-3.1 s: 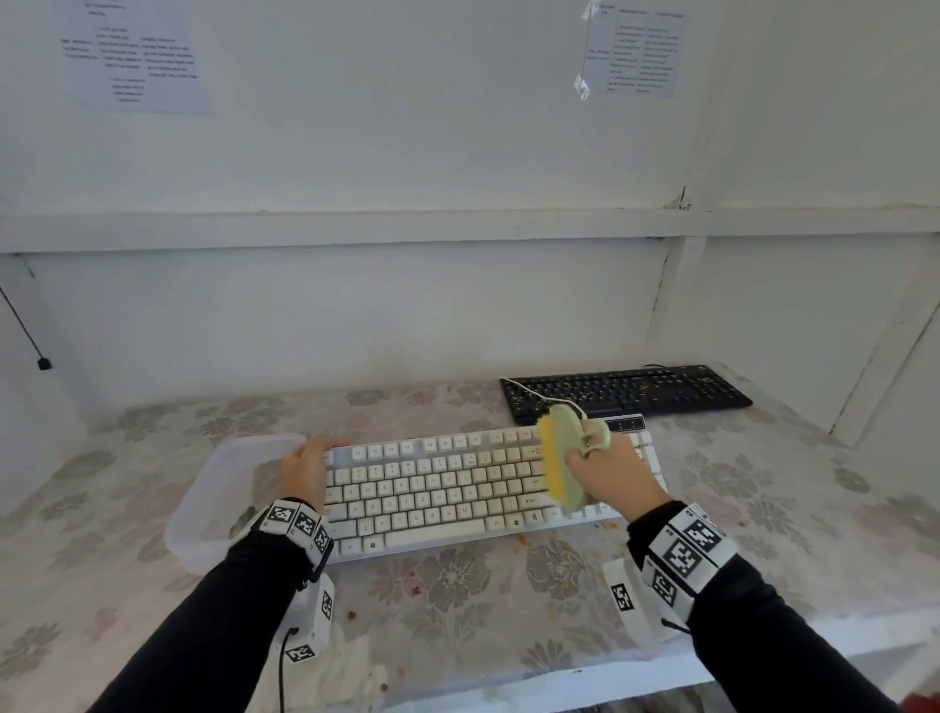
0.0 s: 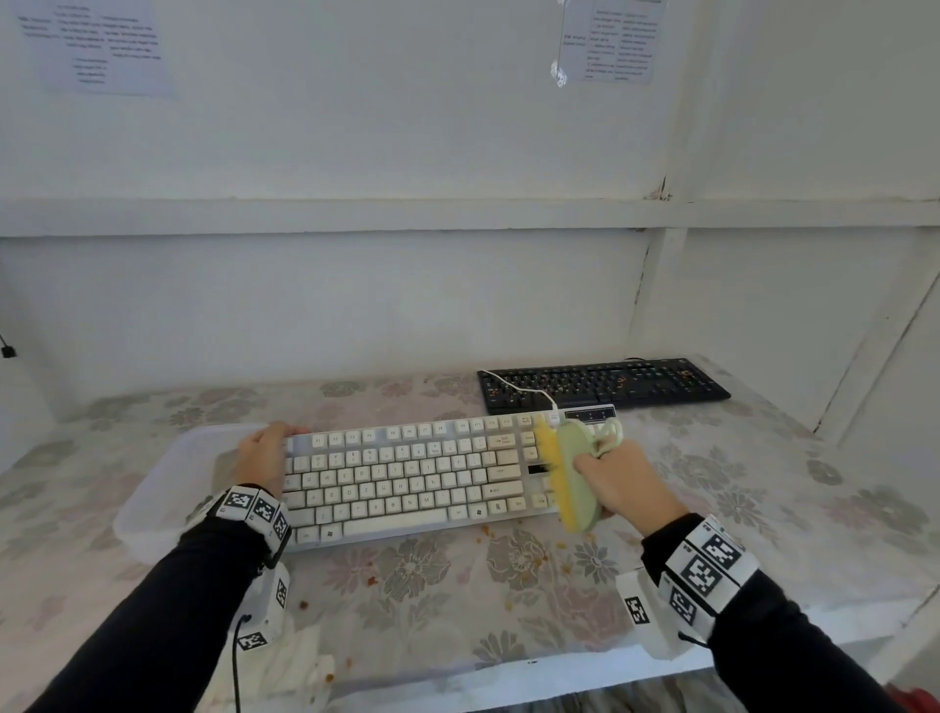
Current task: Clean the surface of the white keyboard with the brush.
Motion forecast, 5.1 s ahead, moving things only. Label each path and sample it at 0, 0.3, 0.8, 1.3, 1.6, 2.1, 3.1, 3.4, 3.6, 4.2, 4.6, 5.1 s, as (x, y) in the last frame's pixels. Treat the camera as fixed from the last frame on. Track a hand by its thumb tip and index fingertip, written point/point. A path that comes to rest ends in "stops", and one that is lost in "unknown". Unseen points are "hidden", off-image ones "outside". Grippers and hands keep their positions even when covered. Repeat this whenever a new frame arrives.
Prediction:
green brush with yellow bristles: (570, 472) (580, 425) (589, 409) (585, 408) (594, 476) (602, 452) (629, 436) (640, 459) (585, 413) (536, 405) (526, 492) (455, 466)
right hand: (581, 460)/(584, 478) (588, 432)/(580, 443) (600, 419)/(593, 410) (595, 413)/(592, 420) (604, 467)/(608, 477) (617, 456)/(617, 470) (639, 435)/(638, 442) (647, 443)/(655, 460) (589, 407)/(581, 394) (542, 400)/(533, 393) (533, 471)/(536, 484) (466, 460)/(456, 471)

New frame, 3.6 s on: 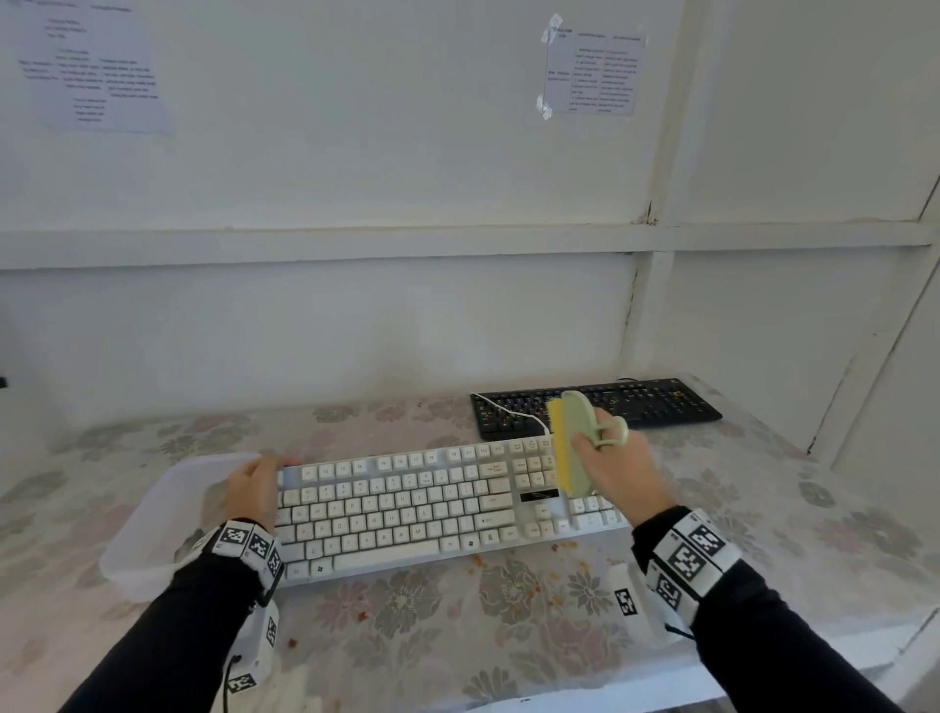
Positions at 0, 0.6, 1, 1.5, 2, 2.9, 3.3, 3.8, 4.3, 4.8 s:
green brush with yellow bristles: (574, 441) (526, 434) (516, 522) (445, 497) (373, 503) (276, 494) (262, 537) (281, 480) (393, 475) (526, 460)
right hand: (578, 435)/(570, 422) (531, 430)/(522, 422) (523, 501)/(527, 515) (456, 491)/(446, 503) (379, 488)/(369, 495) (282, 469)/(274, 501) (265, 512)/(259, 545) (301, 478)/(277, 484) (423, 471)/(408, 488) (561, 460)/(547, 471)

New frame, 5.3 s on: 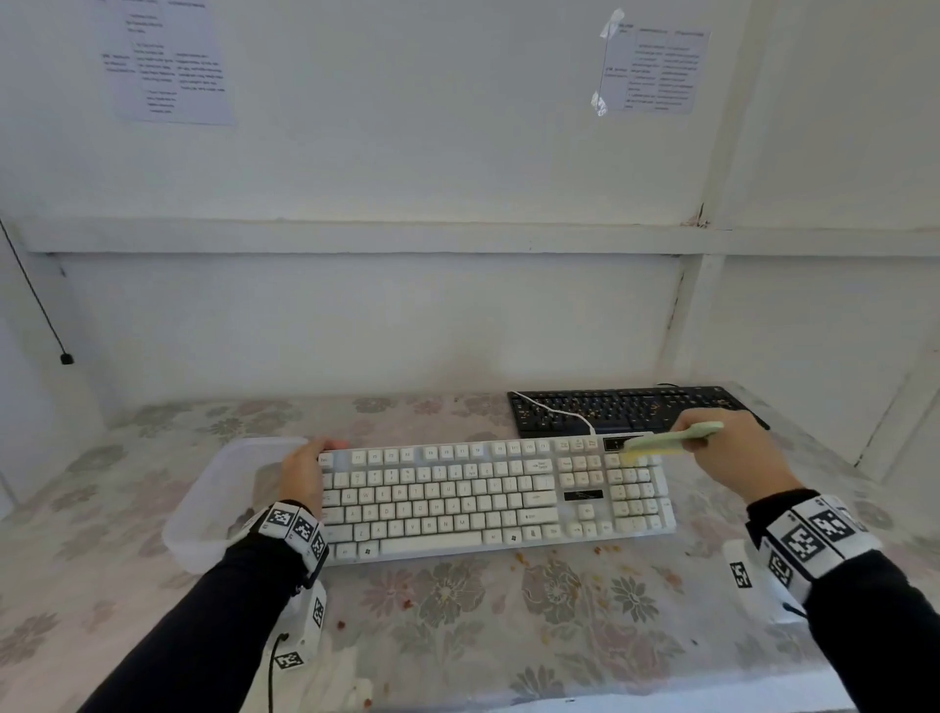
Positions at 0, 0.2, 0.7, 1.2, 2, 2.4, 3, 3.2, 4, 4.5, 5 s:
green brush with yellow bristles: (664, 441) (560, 433) (341, 486) (388, 484) (629, 473) (675, 458) (466, 476) (376, 505) (344, 509) (429, 504) (594, 484)
right hand: (698, 438)/(677, 446) (576, 435)/(558, 435) (366, 479)/(354, 476) (416, 475)/(406, 472) (654, 464)/(649, 478) (720, 449)/(701, 461) (490, 472)/(480, 480) (410, 496)/(402, 508) (382, 501)/(357, 506) (471, 497)/(428, 497) (616, 479)/(599, 490)

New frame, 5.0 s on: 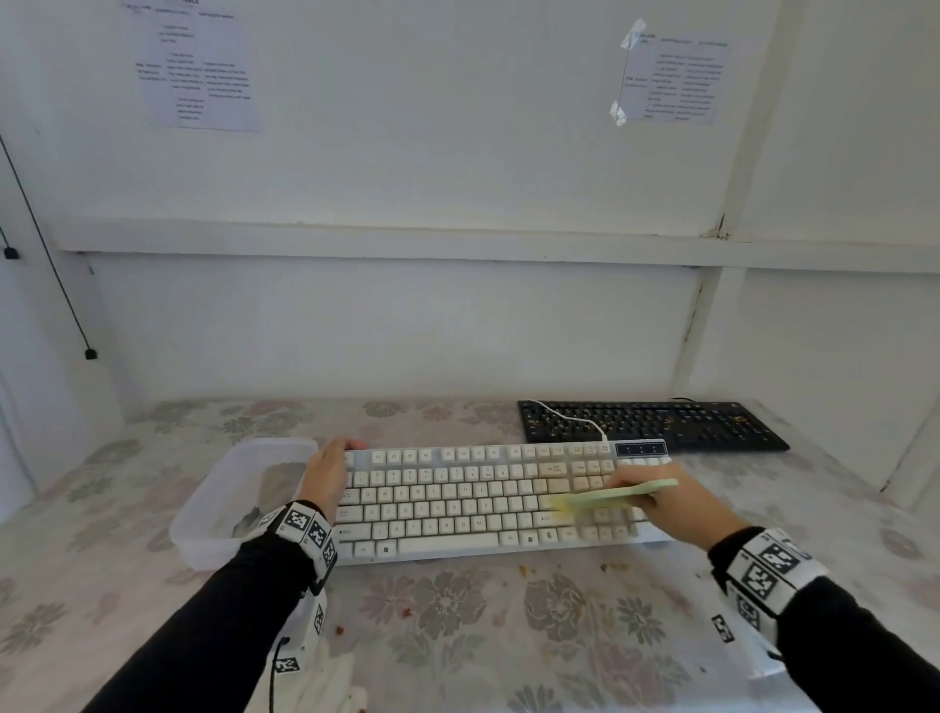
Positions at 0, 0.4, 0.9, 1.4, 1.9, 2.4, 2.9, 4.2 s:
green brush with yellow bristles: (602, 498) (669, 485) (461, 487) (443, 519) (630, 507) (644, 474) (605, 518) (632, 489)
left hand: (343, 439)/(367, 449) (343, 440)/(366, 452) (342, 437)/(362, 454) (342, 437)/(362, 454) (344, 440)/(363, 455) (345, 442)/(361, 460) (345, 443)/(364, 458) (350, 466)/(356, 462)
right hand: (625, 495)/(607, 505) (712, 475)/(695, 484) (482, 485)/(468, 481) (479, 502)/(459, 514) (657, 497)/(658, 507) (678, 477)/(650, 471) (641, 499)/(620, 514) (663, 488)/(645, 490)

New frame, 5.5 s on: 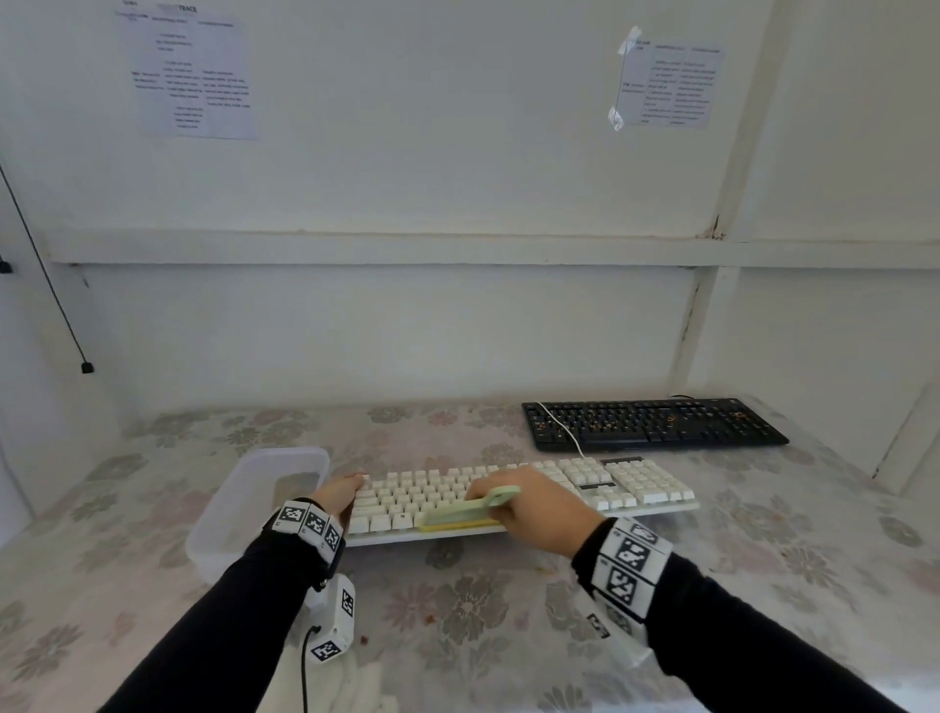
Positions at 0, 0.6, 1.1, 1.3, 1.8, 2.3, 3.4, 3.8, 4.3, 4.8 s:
green brush with yellow bristles: (461, 513) (721, 489) (597, 488) (667, 494) (685, 498) (654, 496) (690, 479) (667, 450) (400, 402) (420, 415)
left hand: (364, 480)/(362, 482) (368, 476)/(372, 479) (366, 471)/(379, 485) (350, 471)/(360, 484) (362, 446)/(372, 464) (353, 438)/(371, 461) (353, 443)/(366, 465) stops
right hand: (491, 503)/(466, 508) (756, 484)/(727, 486) (608, 485)/(604, 474) (678, 475)/(676, 473) (689, 468)/(700, 491) (658, 491)/(664, 511) (707, 490)/(694, 472) (683, 445)/(683, 451) (427, 393)/(414, 371) (438, 406)/(427, 384)

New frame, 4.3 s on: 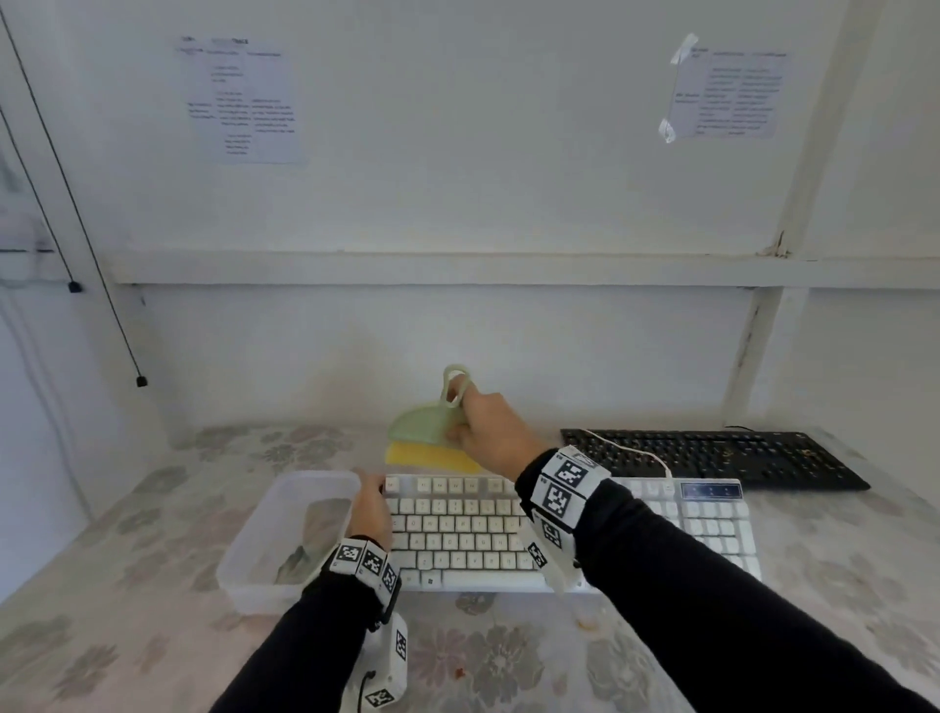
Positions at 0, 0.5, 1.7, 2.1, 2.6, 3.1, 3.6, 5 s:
green brush with yellow bristles: (432, 435) (452, 446) (721, 435) (422, 470) (528, 481) (507, 483) (479, 489) (414, 561)
right hand: (460, 426)/(447, 402) (471, 439)/(461, 414) (752, 426)/(736, 412) (448, 460)/(427, 448) (557, 479)/(538, 475) (515, 477)/(510, 413) (485, 476)/(494, 445) (411, 549)/(408, 516)

